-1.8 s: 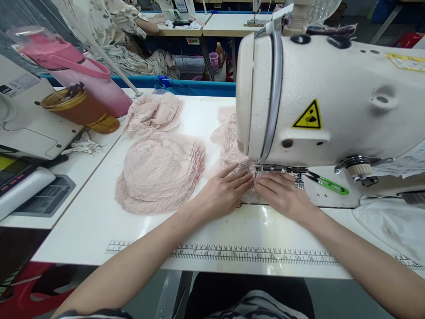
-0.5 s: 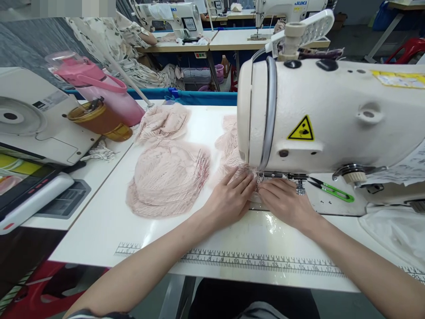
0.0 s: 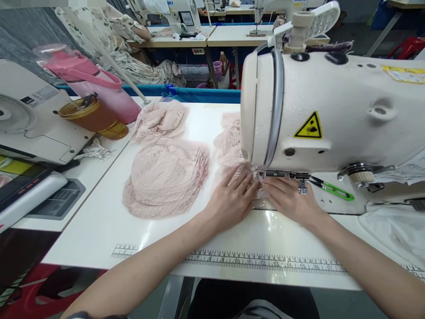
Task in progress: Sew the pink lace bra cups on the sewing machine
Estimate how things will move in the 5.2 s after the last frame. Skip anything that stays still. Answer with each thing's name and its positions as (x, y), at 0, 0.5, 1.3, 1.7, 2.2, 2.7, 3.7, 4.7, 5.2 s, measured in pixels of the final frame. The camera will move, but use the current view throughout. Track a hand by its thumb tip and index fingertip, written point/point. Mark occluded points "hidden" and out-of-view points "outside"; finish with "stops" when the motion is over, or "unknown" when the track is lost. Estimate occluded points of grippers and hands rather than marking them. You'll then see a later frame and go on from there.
left hand: (254, 196)/(258, 183) (254, 193)/(259, 180) (250, 190)/(254, 190) (248, 195)/(249, 195) (252, 196)/(245, 203) (252, 207)/(261, 182) (245, 201)/(261, 183) (255, 202)/(263, 182) (255, 201)/(265, 182)
right hand: (272, 188)/(266, 187) (272, 184)/(267, 185) (271, 187)/(262, 190) (264, 197)/(264, 199) (260, 206)/(254, 211) (258, 207)/(255, 212) (259, 205)/(254, 211) (267, 197)/(264, 203) (269, 191)/(270, 195)

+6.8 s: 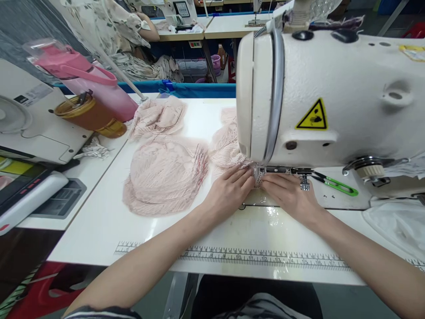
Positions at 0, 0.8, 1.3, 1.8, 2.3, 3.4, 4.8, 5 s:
pink lace bra cup: (238, 160) (237, 160) (237, 158) (236, 157) (237, 157) (237, 151) (243, 160) (243, 160)
pink lace bra cup: (165, 171) (165, 171) (165, 171) (165, 171) (165, 171) (165, 171) (119, 213) (236, 241)
left hand: (249, 184)/(253, 180) (252, 187)/(260, 176) (252, 186)/(258, 174) (253, 186)/(258, 174) (254, 186)/(258, 173) (241, 162)/(244, 154) (128, 162)/(130, 168) (237, 181)/(237, 189)
right hand: (272, 185)/(261, 187) (272, 178)/(267, 178) (268, 185)/(265, 180) (266, 187)/(262, 180) (265, 185)/(262, 175) (277, 180)/(275, 178) (277, 177)/(275, 178) (278, 175)/(274, 175)

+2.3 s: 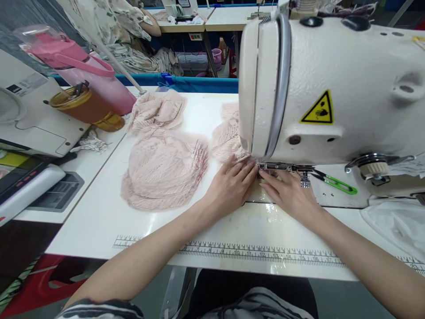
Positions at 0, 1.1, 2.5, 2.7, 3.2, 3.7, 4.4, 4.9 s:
pink lace bra cup: (164, 166) (164, 166) (113, 207) (234, 237) (249, 214) (243, 206) (243, 203) (241, 201)
left hand: (253, 183)/(257, 170) (240, 158)/(243, 150) (122, 153)/(124, 160) (236, 177)/(235, 184) (264, 202)/(268, 184) (256, 190)/(262, 176) stops
right hand: (264, 181)/(261, 172) (276, 177)/(274, 175) (276, 174)/(274, 175) (277, 172)/(273, 172) (280, 176)/(268, 177) (278, 178)/(264, 173) stops

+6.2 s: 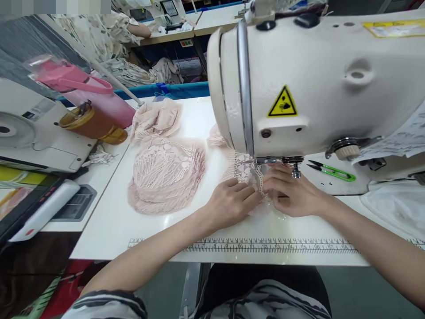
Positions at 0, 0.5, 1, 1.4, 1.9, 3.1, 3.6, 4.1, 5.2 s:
pink lace bra cup: (247, 180) (243, 180) (242, 177) (243, 176) (243, 175) (239, 173) (239, 172) (241, 171) (240, 168)
left hand: (256, 197)/(255, 201) (250, 193)/(256, 192) (254, 198)/(255, 190) (257, 198)/(259, 189) (260, 198)/(264, 186) (246, 188)/(248, 184) (244, 188)/(252, 174) (250, 190)/(256, 173) (248, 186)/(257, 178)
right hand: (275, 193)/(266, 194) (266, 194)/(261, 196) (266, 193)/(259, 197) (267, 189)/(262, 192) (269, 182)/(267, 180) (263, 184)/(254, 191) (265, 180)/(259, 184) (272, 176)/(260, 178) unknown

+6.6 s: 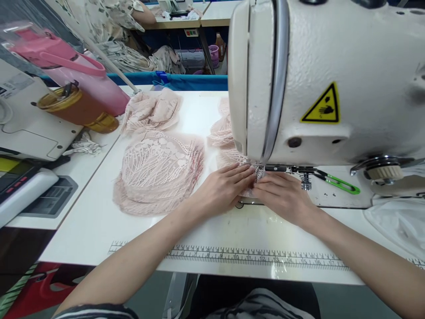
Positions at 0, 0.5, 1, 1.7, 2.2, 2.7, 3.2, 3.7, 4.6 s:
left hand: (243, 187)/(258, 178) (247, 187)/(257, 174) (253, 191)/(257, 175) (257, 189)/(261, 175) (251, 188)/(254, 185) (244, 183)/(251, 180) (246, 184)/(244, 191) (251, 190)/(262, 179) (251, 188)/(259, 175)

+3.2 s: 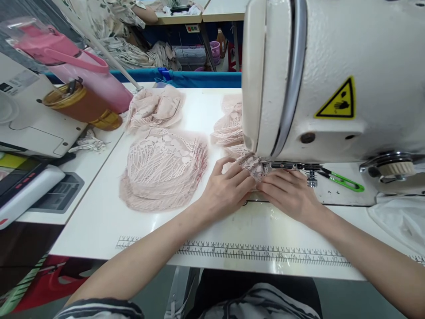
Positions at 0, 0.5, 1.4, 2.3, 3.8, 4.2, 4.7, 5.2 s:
left hand: (250, 181)/(248, 188) (255, 187)/(266, 177) (255, 185)/(263, 172) (260, 185)/(264, 173) (250, 181)/(258, 171) (254, 184)/(258, 171) (257, 185)/(259, 171) (259, 183)/(260, 169)
right hand: (267, 186)/(262, 188) (266, 188)/(258, 192) (267, 185)/(262, 191) (275, 178)/(271, 180) (267, 185)/(263, 174) (265, 186)/(262, 174) (267, 186)/(263, 174) (268, 184)/(264, 172)

